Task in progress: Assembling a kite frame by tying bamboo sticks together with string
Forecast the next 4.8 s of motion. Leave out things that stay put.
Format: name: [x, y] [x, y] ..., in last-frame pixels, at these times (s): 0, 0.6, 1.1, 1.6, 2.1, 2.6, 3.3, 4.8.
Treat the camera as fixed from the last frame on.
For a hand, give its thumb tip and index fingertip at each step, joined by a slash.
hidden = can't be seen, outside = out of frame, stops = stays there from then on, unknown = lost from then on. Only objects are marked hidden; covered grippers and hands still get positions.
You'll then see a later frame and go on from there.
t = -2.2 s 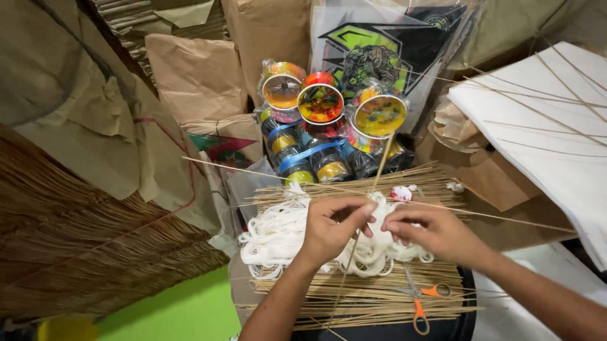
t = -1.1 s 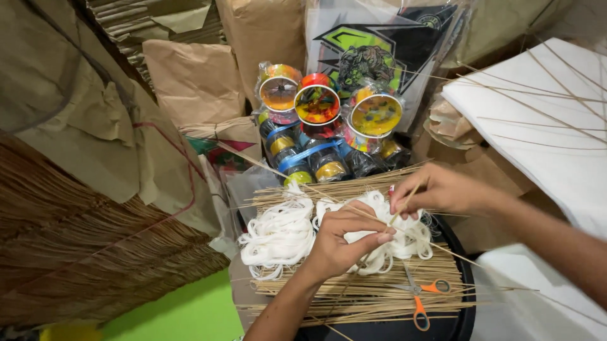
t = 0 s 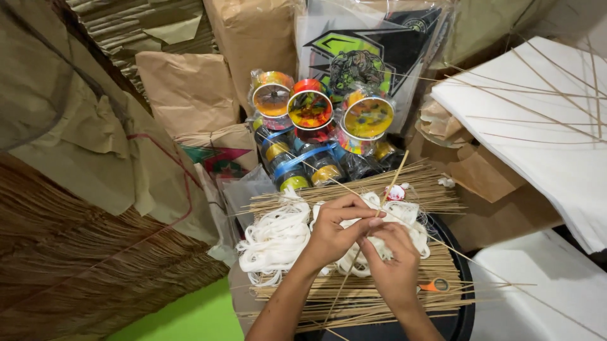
crossed bamboo stick kite frame: [378, 214] [385, 209] [419, 182] [415, 185] [451, 208] [429, 173] [442, 164] [434, 170]
thin white tying string: [377, 217] [382, 212] [393, 208] [418, 170] [424, 193] [413, 184] [424, 184] [419, 197]
left hand: [378, 220]/[381, 214] [377, 223]/[384, 216] [371, 231]/[380, 223] [405, 166]/[418, 155] [405, 180]/[414, 183] [389, 189]/[396, 198] [404, 211]/[412, 194] [404, 225]/[409, 220]
right hand: [361, 238]/[364, 234] [381, 214]/[376, 208] [415, 183]/[411, 172] [406, 196]/[406, 189] [451, 212]/[458, 210] [425, 180]/[422, 173] [440, 162]/[444, 165] [432, 173]/[432, 173]

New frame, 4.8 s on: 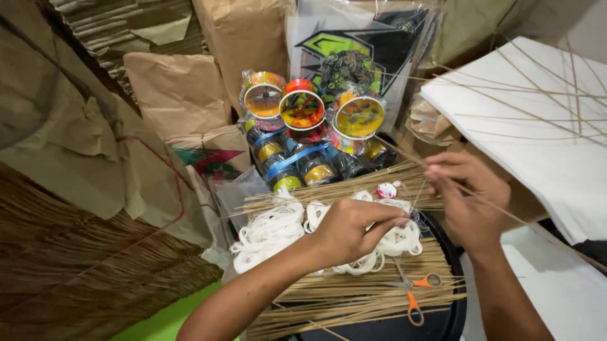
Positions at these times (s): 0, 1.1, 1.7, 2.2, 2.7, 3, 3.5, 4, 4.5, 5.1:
crossed bamboo stick kite frame: [432, 170] [465, 172] [427, 246] [456, 204] [424, 182] [415, 216] [498, 210] [479, 197] [500, 212] [440, 156]
thin white tying string: [417, 197] [437, 197] [418, 214] [435, 221] [415, 194] [411, 199] [443, 212] [432, 216] [445, 195] [424, 189]
left hand: [402, 225]/[407, 219] [407, 209]/[421, 212] [398, 185]/[411, 184] [398, 218]/[413, 225] [391, 219]/[401, 207] [398, 184]/[407, 189] [384, 209]/[401, 213] [387, 225]/[395, 231] [379, 179]/[395, 177] [389, 221]/[410, 227]
right hand: [429, 173]/[429, 173] [462, 170]/[468, 171] [432, 250]/[437, 247] [458, 208]/[463, 207] [421, 186]/[423, 183] [412, 220]/[414, 223] [508, 212]/[513, 214] [488, 200]/[487, 193] [509, 218]/[507, 214] [441, 161]/[445, 159]

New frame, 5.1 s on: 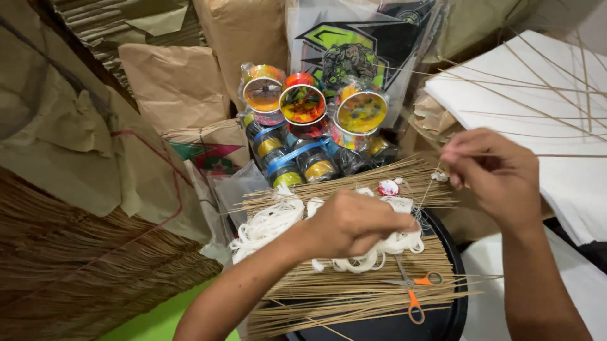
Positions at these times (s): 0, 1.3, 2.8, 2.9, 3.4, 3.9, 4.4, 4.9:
crossed bamboo stick kite frame: [444, 153] [499, 234] [438, 199] [438, 199] [484, 174] [431, 176] [487, 215] [431, 188]
thin white tying string: [428, 189] [450, 192] [426, 180] [429, 179] [447, 182] [429, 180] [456, 210] [436, 193]
left hand: [391, 221]/[413, 229] [378, 154]/[412, 154] [384, 156]/[411, 162] [391, 147]/[414, 159] [388, 181]/[417, 191] [405, 185]/[422, 181] [412, 205]/[432, 211] [431, 206]/[420, 200]
right hand: [445, 159]/[449, 157] [522, 239]/[513, 233] [443, 206]/[443, 205] [446, 206]/[446, 202] [484, 181]/[490, 171] [436, 180]/[437, 174] [489, 223]/[493, 219] [432, 193]/[436, 194]

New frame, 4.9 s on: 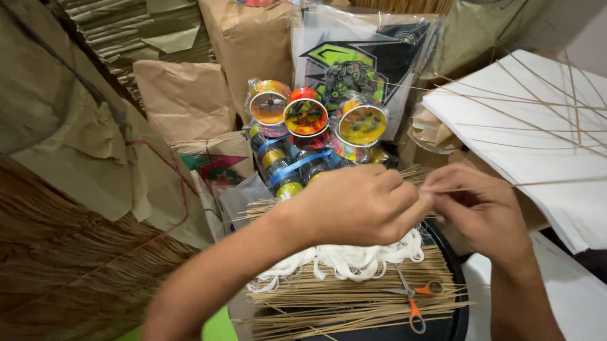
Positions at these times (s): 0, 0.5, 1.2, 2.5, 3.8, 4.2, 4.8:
crossed bamboo stick kite frame: [425, 191] [426, 188] [440, 164] [433, 255] [439, 178] [422, 204] [452, 177]
thin white tying string: [427, 193] [422, 188] [431, 185] [416, 253] [434, 207] [418, 205] [431, 181]
left hand: [423, 205]/[413, 200] [407, 185]/[393, 182] [417, 206]/[427, 206] [391, 246]/[401, 248] [424, 233]/[439, 236] [419, 195]/[402, 187] [389, 177]/[414, 186]
right hand: [426, 197]/[430, 198] [426, 195]/[429, 196] [439, 165]/[453, 171] [436, 258]/[437, 256] [447, 182]/[448, 174] [417, 212]/[415, 216] [455, 180]/[459, 176]

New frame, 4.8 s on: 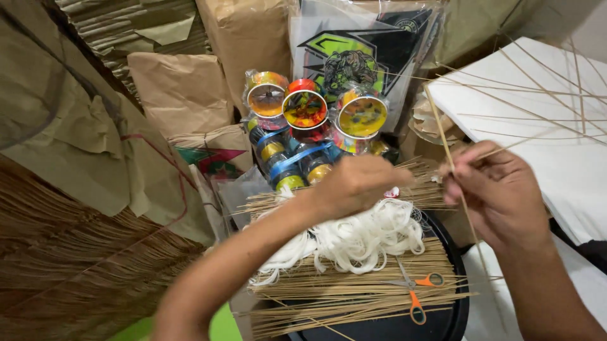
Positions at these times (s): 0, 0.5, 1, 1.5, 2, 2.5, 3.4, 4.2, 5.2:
crossed bamboo stick kite frame: [452, 170] [429, 167] [419, 221] [443, 160] [428, 177] [450, 204] [386, 187] [377, 202] [369, 206]
thin white tying string: [432, 174] [429, 169] [411, 204] [429, 171] [426, 181] [433, 202] [385, 193] [376, 211] [371, 214]
left hand: [388, 170]/[414, 180] [413, 169]/[421, 168] [376, 181]/[368, 182] [414, 188]/[423, 185] [415, 180]/[405, 179] [418, 199]/[423, 200] [391, 205]/[387, 194] [376, 221]/[377, 218] [376, 220]/[375, 219]
right hand: [456, 173]/[459, 169] [433, 172]/[435, 169] [423, 222]/[423, 220] [443, 159]/[454, 160] [425, 182]/[419, 180] [452, 213]/[460, 201] [391, 184]/[394, 182] [381, 209]/[379, 199] [378, 208]/[375, 207]

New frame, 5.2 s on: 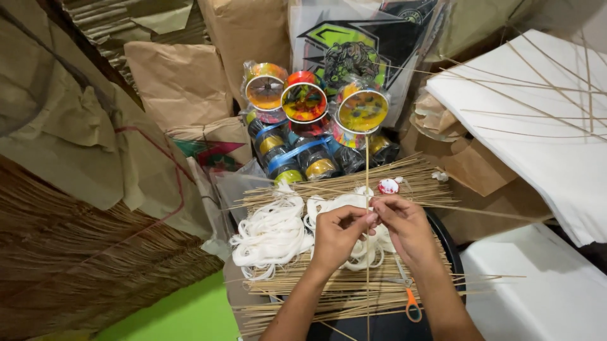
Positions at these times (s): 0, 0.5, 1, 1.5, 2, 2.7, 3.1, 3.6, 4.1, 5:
crossed bamboo stick kite frame: [368, 202] [377, 211] [391, 242] [377, 236] [362, 207] [364, 236] [391, 246] [362, 223] [353, 191] [357, 203]
thin white tying string: [370, 210] [377, 219] [388, 249] [378, 247] [367, 220] [377, 239] [384, 251] [364, 233] [356, 201] [358, 209]
left hand: [374, 217]/[374, 216] [379, 229]/[380, 231] [388, 262]/[389, 262] [379, 263]/[379, 261] [367, 224]/[370, 226] [382, 243]/[381, 244] [389, 265]/[390, 262] [365, 250]/[368, 246] [358, 210]/[358, 207] [360, 212]/[362, 210]
right hand: [377, 204]/[374, 203] [379, 209]/[377, 205] [394, 207]/[396, 218] [370, 219]/[372, 223] [373, 224]/[373, 225] [373, 228]/[376, 227] [377, 225]/[381, 231] [361, 221]/[355, 225] [359, 195]/[356, 196] [359, 195]/[358, 193]

